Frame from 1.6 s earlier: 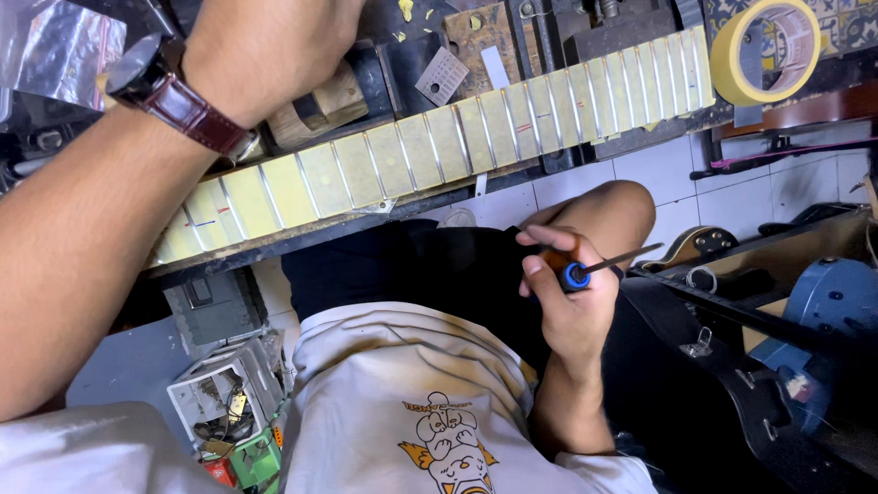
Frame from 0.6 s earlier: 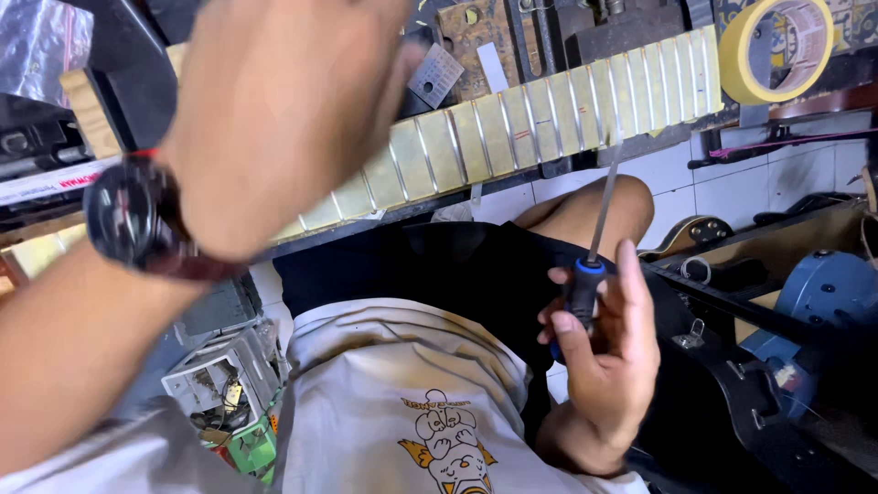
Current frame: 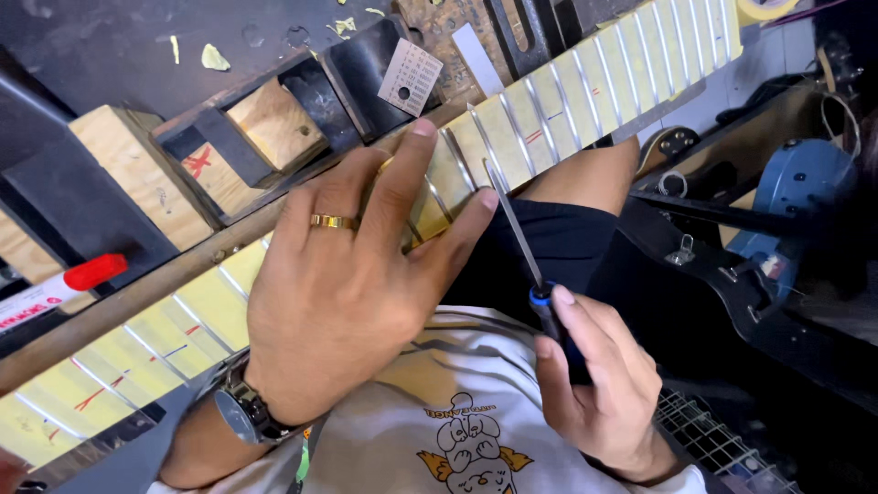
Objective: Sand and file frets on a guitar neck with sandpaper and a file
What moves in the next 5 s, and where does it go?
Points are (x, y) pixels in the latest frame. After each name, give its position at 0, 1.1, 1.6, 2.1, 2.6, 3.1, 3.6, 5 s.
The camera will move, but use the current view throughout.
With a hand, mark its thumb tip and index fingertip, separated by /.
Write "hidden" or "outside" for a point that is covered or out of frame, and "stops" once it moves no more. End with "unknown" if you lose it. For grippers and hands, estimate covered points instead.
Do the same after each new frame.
metal file with blue and black handle: (536, 280) (575, 269) (548, 272) (516, 204) (514, 205) (544, 245) (499, 169) (614, 243)
left hand: (456, 216)/(486, 190) (463, 206)/(481, 186) (465, 210)/(507, 179) (461, 212)/(489, 184) (454, 200)/(477, 172) (424, 197)/(457, 144) (430, 196)/(464, 146) (494, 208)/(480, 135)
right hand: (545, 340)/(563, 296) (583, 342)/(611, 302) (557, 327)/(565, 289) (536, 295)/(525, 228) (532, 284)/(532, 228) (557, 319)/(567, 268) (515, 258)/(519, 197) (635, 313)/(640, 246)

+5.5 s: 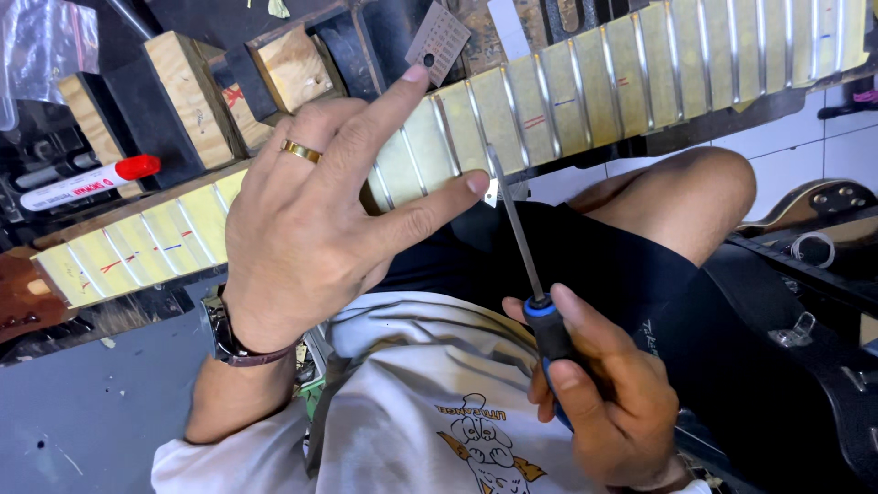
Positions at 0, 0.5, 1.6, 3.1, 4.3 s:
metal file with blue and black handle: (535, 288) (504, 210) (523, 287) (530, 290) (527, 269)
left hand: (441, 167)/(482, 165) (446, 157)/(490, 144) (478, 175)/(464, 122) (455, 161)/(470, 146) (387, 148)/(462, 101)
right hand: (564, 362)/(563, 289) (527, 311)/(538, 232) (530, 359)/(541, 308) (552, 365)/(560, 299) (552, 338)/(557, 274)

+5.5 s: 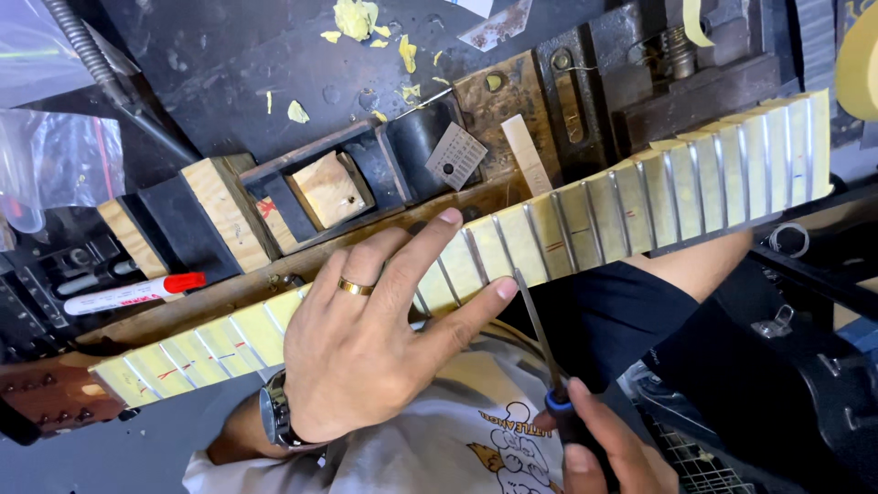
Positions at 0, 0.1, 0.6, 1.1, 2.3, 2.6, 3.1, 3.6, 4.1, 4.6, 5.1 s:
metal file with blue and black handle: (551, 373) (544, 356) (519, 285) (546, 310) (539, 330) (546, 370) (525, 305) (548, 378) (542, 362) (547, 375) (529, 310)
left hand: (465, 281)/(518, 270) (471, 284)/(521, 272) (461, 279)/(511, 264) (477, 284)/(513, 275) (473, 289)/(508, 285) (484, 283)/(520, 277) (475, 278)/(520, 272) (517, 299)/(451, 238) (492, 288)/(519, 286) (484, 286)/(521, 278) (445, 276)/(503, 257)
right hand: (588, 438)/(581, 385) (566, 423)/(567, 363) (540, 361)/(543, 293) (573, 395)/(573, 323) (563, 404)/(564, 336) (556, 429)/(558, 389) (540, 382)/(542, 320) (563, 441)/(566, 393) (556, 429)/(561, 373) (566, 438)/(565, 391) (552, 389)/(551, 322)

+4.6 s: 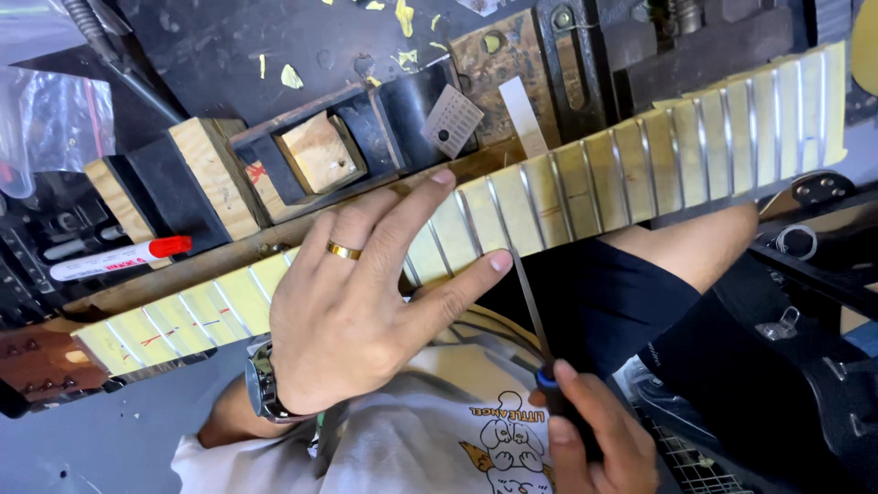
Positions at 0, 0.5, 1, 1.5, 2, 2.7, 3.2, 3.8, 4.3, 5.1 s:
metal file with blue and black handle: (543, 351) (525, 281) (513, 243) (526, 322) (521, 283) (513, 241) (582, 290) (551, 353) (529, 279) (538, 323)
left hand: (478, 250)/(515, 238) (437, 237)/(497, 216) (432, 244)/(489, 221) (453, 248)/(484, 241) (444, 253)/(484, 239) (446, 264)/(483, 239) (444, 258)/(475, 251) (490, 243)/(509, 241) (501, 250)/(446, 203) (509, 252)/(444, 205)
right hand: (561, 416)/(561, 368) (547, 361)/(548, 293) (547, 323)/(542, 251) (526, 391)/(550, 352) (524, 354)/(542, 307) (514, 324)/(539, 263) (568, 364)/(611, 318) (553, 400)/(561, 379) (530, 351)/(547, 308) (550, 384)/(563, 342)

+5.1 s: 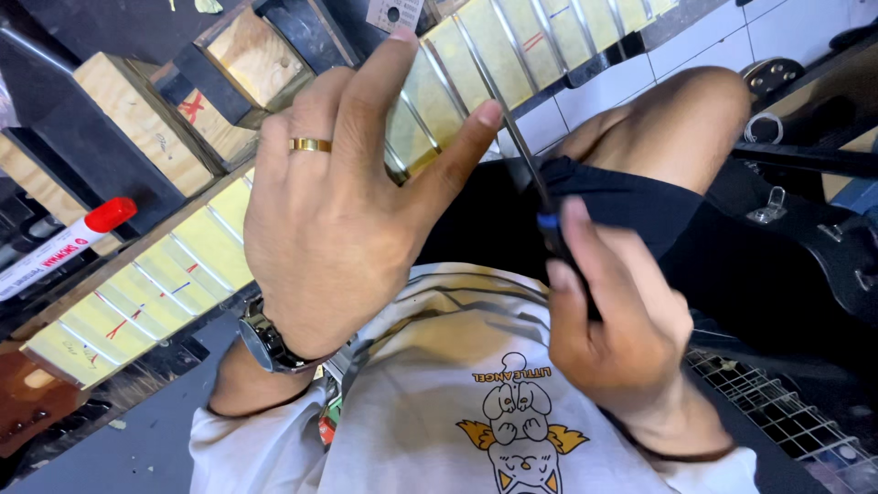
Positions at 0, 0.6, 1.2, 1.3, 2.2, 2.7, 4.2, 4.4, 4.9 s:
metal file with blue and black handle: (542, 199) (592, 178) (528, 167) (523, 157) (584, 134) (553, 219) (540, 101) (529, 110) outside
left hand: (492, 114)/(404, 54) (472, 104)/(397, 43) (482, 114)/(404, 47) (480, 113)/(404, 42) (466, 109)/(400, 47) (465, 100)/(471, 74) (479, 120)/(439, 23) (473, 117)/(417, 17) (471, 109)/(407, 11)
right hand: (572, 262)/(574, 209) (614, 253)/(630, 200) (560, 242)/(545, 204) (551, 222)/(534, 179) (603, 226)/(634, 148) (572, 287)/(571, 241) (543, 144)/(527, 97) (533, 120)/(559, 102) outside

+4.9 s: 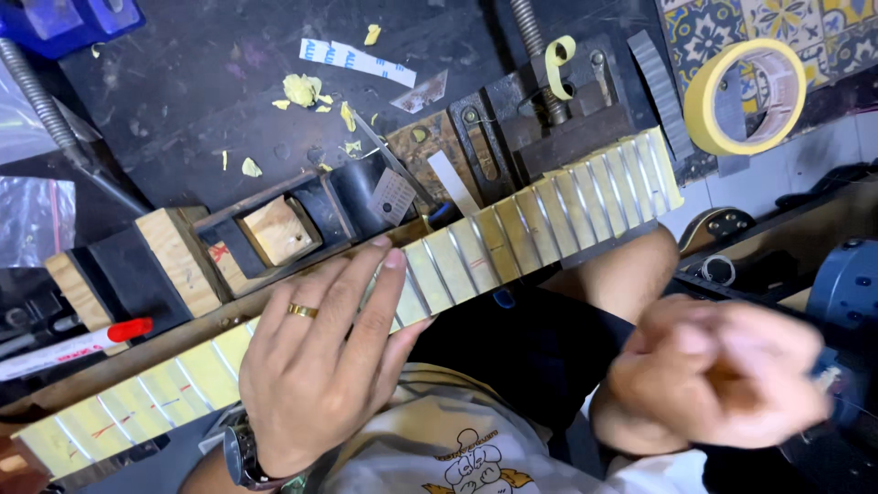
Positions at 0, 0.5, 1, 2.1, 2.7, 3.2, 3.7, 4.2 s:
folded gray and yellow sandpaper strip: (660, 93) (660, 93) (664, 62) (584, 460) (617, 423) (575, 395) (555, 396) (539, 300)
left hand: (434, 318)/(397, 256) (429, 323)/(397, 262) (432, 321)/(401, 266) (430, 425)/(451, 433) (342, 405)/(339, 401) (345, 343)/(328, 290) stops
right hand: (712, 332)/(746, 342) outside/(844, 182) (671, 96)/(697, 26) (477, 450)/(486, 413) (466, 365)/(480, 348) (457, 306)/(475, 315) (441, 286)/(446, 301) (426, 242)/(433, 266)

